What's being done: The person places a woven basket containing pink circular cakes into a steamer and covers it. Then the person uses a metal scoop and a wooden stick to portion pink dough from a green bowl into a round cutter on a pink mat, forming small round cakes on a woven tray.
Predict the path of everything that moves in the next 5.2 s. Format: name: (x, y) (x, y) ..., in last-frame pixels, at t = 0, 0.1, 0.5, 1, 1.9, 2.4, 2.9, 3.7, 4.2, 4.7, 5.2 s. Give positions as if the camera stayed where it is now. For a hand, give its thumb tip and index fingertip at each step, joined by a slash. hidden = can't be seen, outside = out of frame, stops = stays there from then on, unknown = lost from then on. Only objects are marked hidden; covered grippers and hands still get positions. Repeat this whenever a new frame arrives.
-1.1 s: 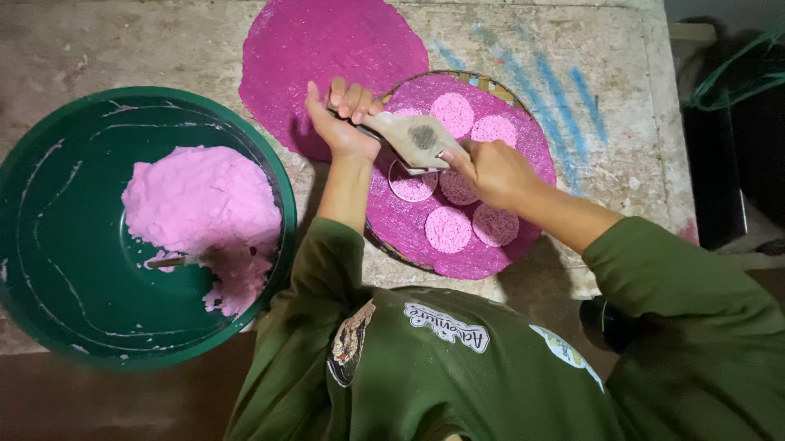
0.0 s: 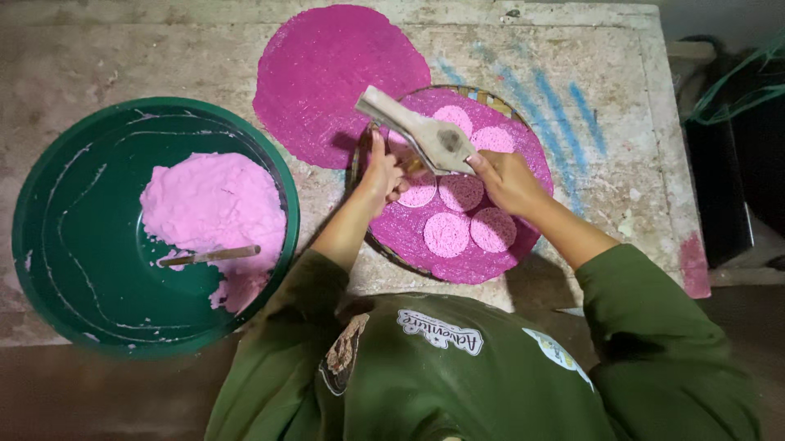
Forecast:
metal dough press with brass cylinder: (434, 141) (441, 130) (515, 139) (571, 172) (559, 184) (394, 339) (317, 350) (89, 265) (80, 281) (67, 267) (165, 246)
white ring cutter: (415, 186) (415, 186) (410, 185) (406, 183) (390, 223) (387, 207) (387, 207) (387, 207) (387, 207) (387, 207) hidden
flat wooden stick: (211, 256) (211, 256) (211, 256) (211, 256) (211, 256) (211, 256) (211, 256) (212, 238) (212, 229) (263, 254) hidden
left hand: (379, 134)/(406, 149) (398, 153)/(400, 145) (399, 206)/(413, 174) (414, 210)/(383, 153) (401, 249)/(362, 187) (384, 333)/(411, 293) (216, 331)/(235, 314) (119, 258)/(86, 244) (110, 258)/(66, 247) (97, 247)/(49, 232) (194, 253)/(161, 217)
right hand: (474, 156)/(479, 173) (481, 151)/(484, 171) (540, 186)/(508, 207) (581, 221)/(540, 224) (565, 230)/(535, 232) (440, 350)/(445, 282) (323, 333)/(337, 308) (228, 239)/(231, 222) (268, 230)/(272, 224) (300, 257)/(297, 257) (211, 234)/(202, 222)

